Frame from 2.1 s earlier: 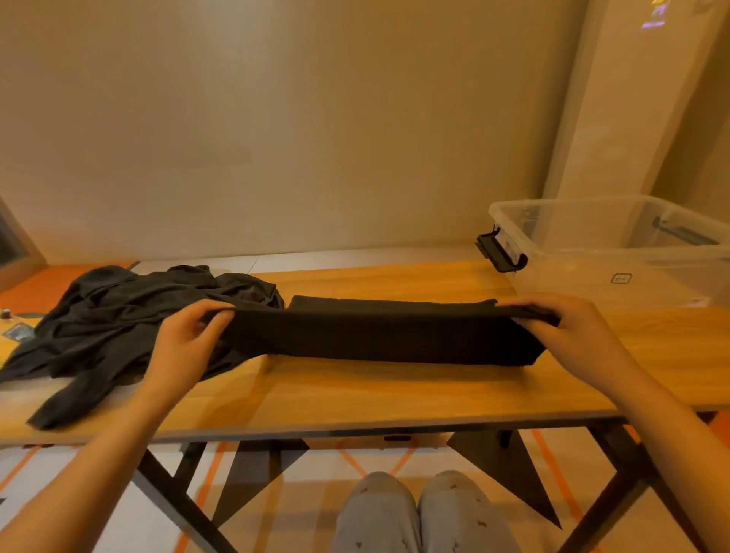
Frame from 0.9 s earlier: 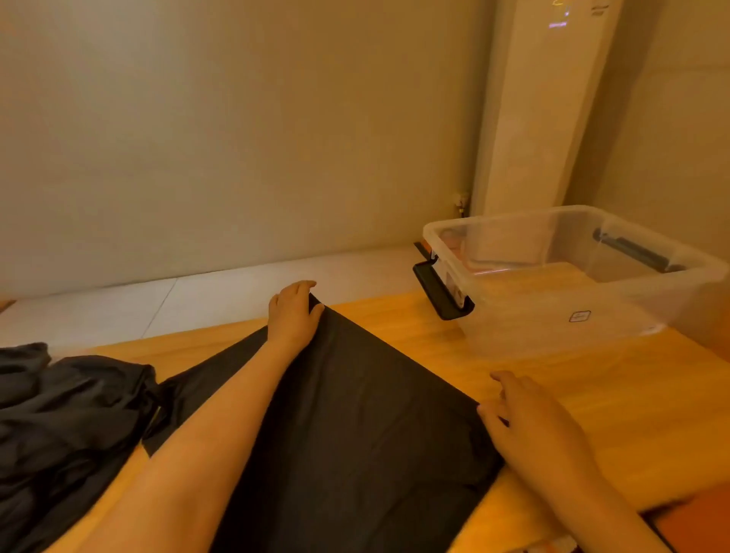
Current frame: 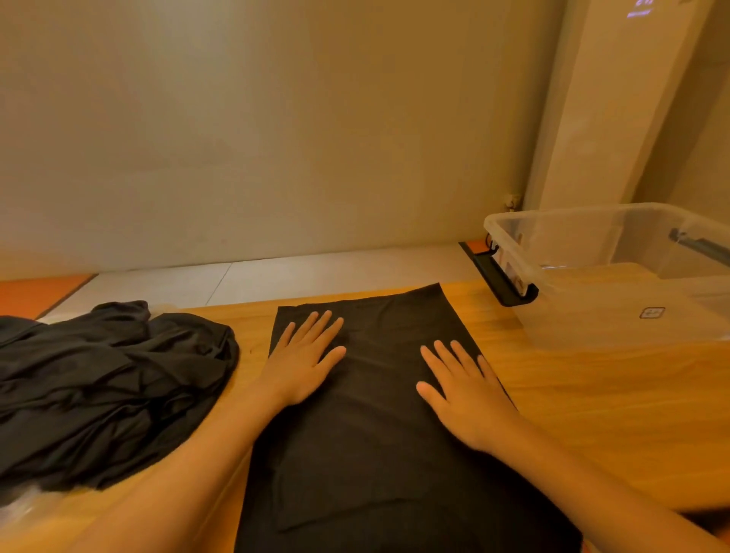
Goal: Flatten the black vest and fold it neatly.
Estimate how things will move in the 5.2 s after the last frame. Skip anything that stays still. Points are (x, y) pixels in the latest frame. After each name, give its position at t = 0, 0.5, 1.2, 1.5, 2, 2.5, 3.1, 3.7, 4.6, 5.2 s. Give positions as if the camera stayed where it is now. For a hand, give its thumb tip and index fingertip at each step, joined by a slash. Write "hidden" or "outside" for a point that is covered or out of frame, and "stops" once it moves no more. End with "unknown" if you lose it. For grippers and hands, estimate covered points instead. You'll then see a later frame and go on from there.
black vest: (382, 410) (377, 399) (363, 398) (368, 405) (367, 419) (362, 436) (368, 483) (367, 367) (363, 367) (361, 362)
left hand: (347, 345)/(341, 312) (332, 339)/(320, 310) (322, 434)/(326, 377) (301, 454)/(305, 394) outside/(292, 473) outside/(264, 524) (207, 523)/(220, 510) (267, 326)/(267, 339) (270, 329)/(260, 320) (316, 375)/(300, 336)
right hand: (417, 376)/(425, 337) (401, 325)/(413, 302) (411, 393)/(410, 348) (466, 413)/(472, 369) outside/(450, 452) (521, 546)/(479, 494) (594, 542)/(530, 474) (448, 303)/(449, 313) (438, 300)/(442, 285) (363, 375)/(367, 334)

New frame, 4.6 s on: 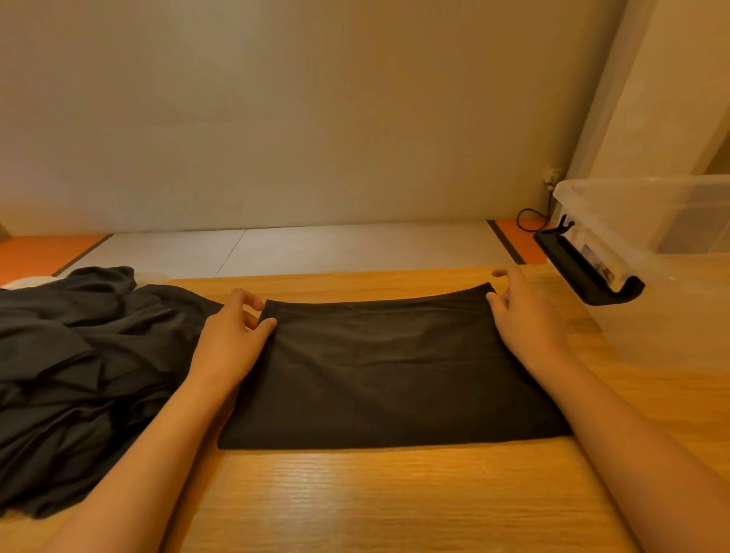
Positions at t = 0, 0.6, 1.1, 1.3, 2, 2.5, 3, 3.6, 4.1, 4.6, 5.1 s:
black vest: (388, 368) (389, 367) (388, 377) (383, 379) (397, 364) (384, 363) (378, 367) (390, 379) (401, 425) (401, 456) (398, 499)
left hand: (274, 313)/(262, 301) (330, 383)/(311, 326) (327, 401)/(294, 340) (368, 340)/(361, 301) (319, 331)/(285, 302) (364, 335)/(349, 298) (368, 378)/(350, 328) (290, 429)/(275, 371) (417, 437)/(372, 370) (416, 508)/(415, 407) outside/(369, 513)
right hand: (488, 289)/(494, 269) (392, 385)/(399, 330) (463, 378)/(488, 327) (376, 344)/(370, 298) (477, 321)/(490, 290) (401, 320)/(401, 292) (380, 359)/(389, 304) (517, 431)/(523, 371) (408, 437)/(385, 388) (408, 454)/(404, 380) outside/(425, 451)

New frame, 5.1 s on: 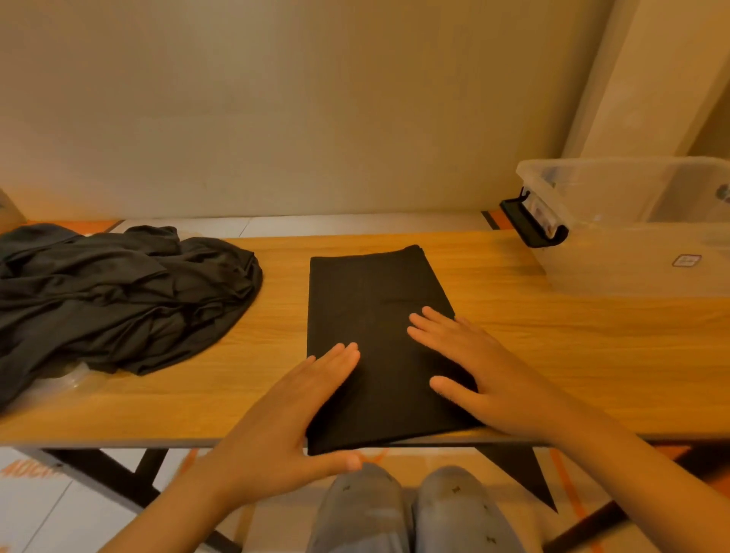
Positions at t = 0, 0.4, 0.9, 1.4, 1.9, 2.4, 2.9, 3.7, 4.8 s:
black vest: (382, 342) (383, 343) (399, 361) (394, 351) (409, 323) (401, 325) (389, 326) (392, 315) (406, 391)
left hand: (369, 454)/(363, 348) (345, 440)/(364, 391) (334, 462)/(366, 411) (325, 446)/(356, 401) (341, 270)/(354, 278) (344, 279)/(334, 274) (375, 301)/(370, 270) (387, 322)/(380, 285) (315, 447)/(357, 411)
right hand: (419, 377)/(400, 318) (437, 480)/(410, 380) (489, 463)/(453, 419) (498, 442)/(453, 412) (466, 262)/(455, 260) (448, 281)/(455, 267) (387, 294)/(392, 270) (390, 316)/(395, 282) (481, 488)/(440, 407)

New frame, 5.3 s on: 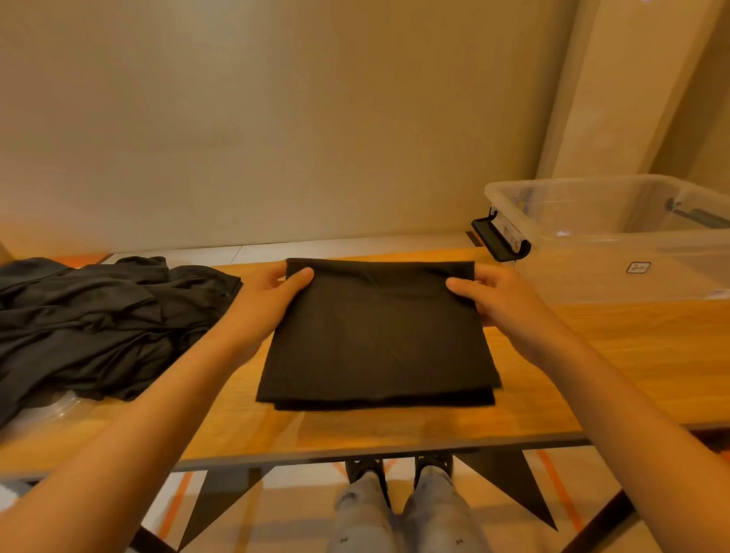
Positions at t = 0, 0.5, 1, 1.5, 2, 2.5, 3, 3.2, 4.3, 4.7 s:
black vest: (380, 333) (384, 361) (381, 378) (375, 363) (382, 368) (385, 375) (385, 354) (386, 355) (384, 350) (387, 345)
left hand: (314, 268)/(324, 271) (372, 351)/(355, 310) (355, 347)/(356, 299) (355, 348)/(363, 303) (366, 457)/(373, 380) (334, 388)/(356, 379) (338, 323)/(340, 336) (336, 324)/(327, 337) (383, 354)/(381, 315) (381, 357)/(374, 304)
right hand: (443, 275)/(433, 275) (375, 330)/(367, 302) (385, 344)/(392, 305) (382, 350)/(381, 312) (403, 461)/(390, 370) (439, 381)/(419, 372) (426, 320)/(434, 331) (437, 323)/(439, 328) (398, 344)/(392, 311) (399, 343)/(404, 303)

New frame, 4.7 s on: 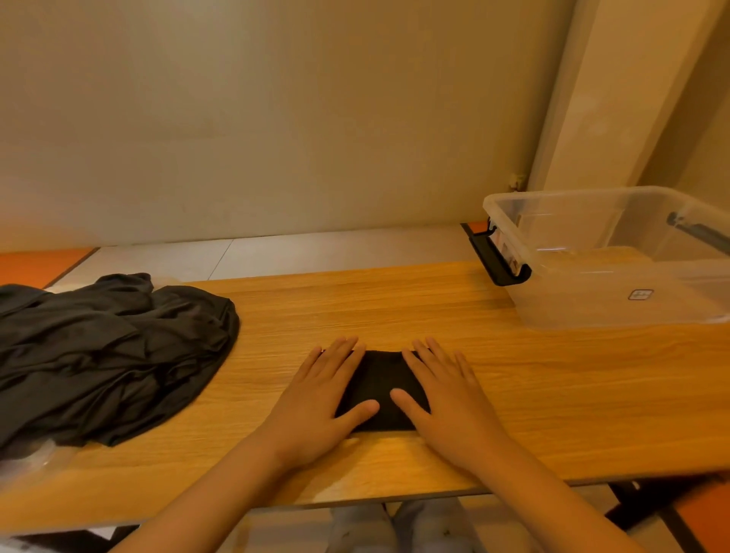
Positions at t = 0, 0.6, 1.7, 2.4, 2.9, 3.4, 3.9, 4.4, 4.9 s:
black vest: (383, 385) (374, 389) (378, 439) (415, 364) (419, 274) (433, 301) (432, 315) (436, 303) (444, 386)
left hand: (378, 401)/(369, 338) (366, 366)/(373, 343) (340, 377)/(377, 409) (376, 316)/(381, 321) (371, 245)/(376, 245) (395, 262)/(394, 271) (391, 286)/(399, 286) (380, 323)/(393, 313) (434, 459)/(459, 446)
right hand: (397, 390)/(400, 335) (369, 401)/(367, 348) (384, 427)/(373, 423) (445, 368)/(420, 353) (450, 279)/(455, 244) (472, 311)/(468, 295) (485, 320)/(476, 308) (492, 298)/(483, 266) (444, 300)/(430, 299)

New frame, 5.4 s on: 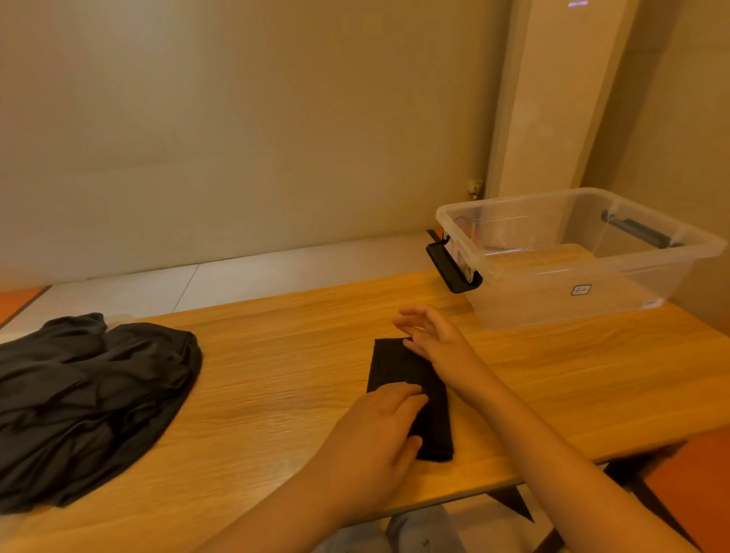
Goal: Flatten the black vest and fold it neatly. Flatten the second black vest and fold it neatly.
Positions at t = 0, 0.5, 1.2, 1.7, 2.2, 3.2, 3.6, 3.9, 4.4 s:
black vest: (411, 388) (407, 401) (410, 403) (421, 398) (424, 335) (431, 285) (431, 287) stops
left hand: (424, 429)/(434, 386) (411, 451)/(391, 376) (409, 412)/(382, 371) (404, 377)/(426, 367) (414, 307)/(414, 297) (418, 287)/(422, 265) (418, 292)/(413, 271) (377, 295)/(364, 270) (251, 345)/(235, 302)
right hand: (408, 330)/(394, 314) (396, 349)/(392, 317) (405, 394)/(420, 347) (423, 382)/(429, 349) (441, 350)/(453, 322) (410, 311)/(414, 302) (419, 323)/(417, 298) (417, 340)/(411, 305) (412, 329)/(413, 303)

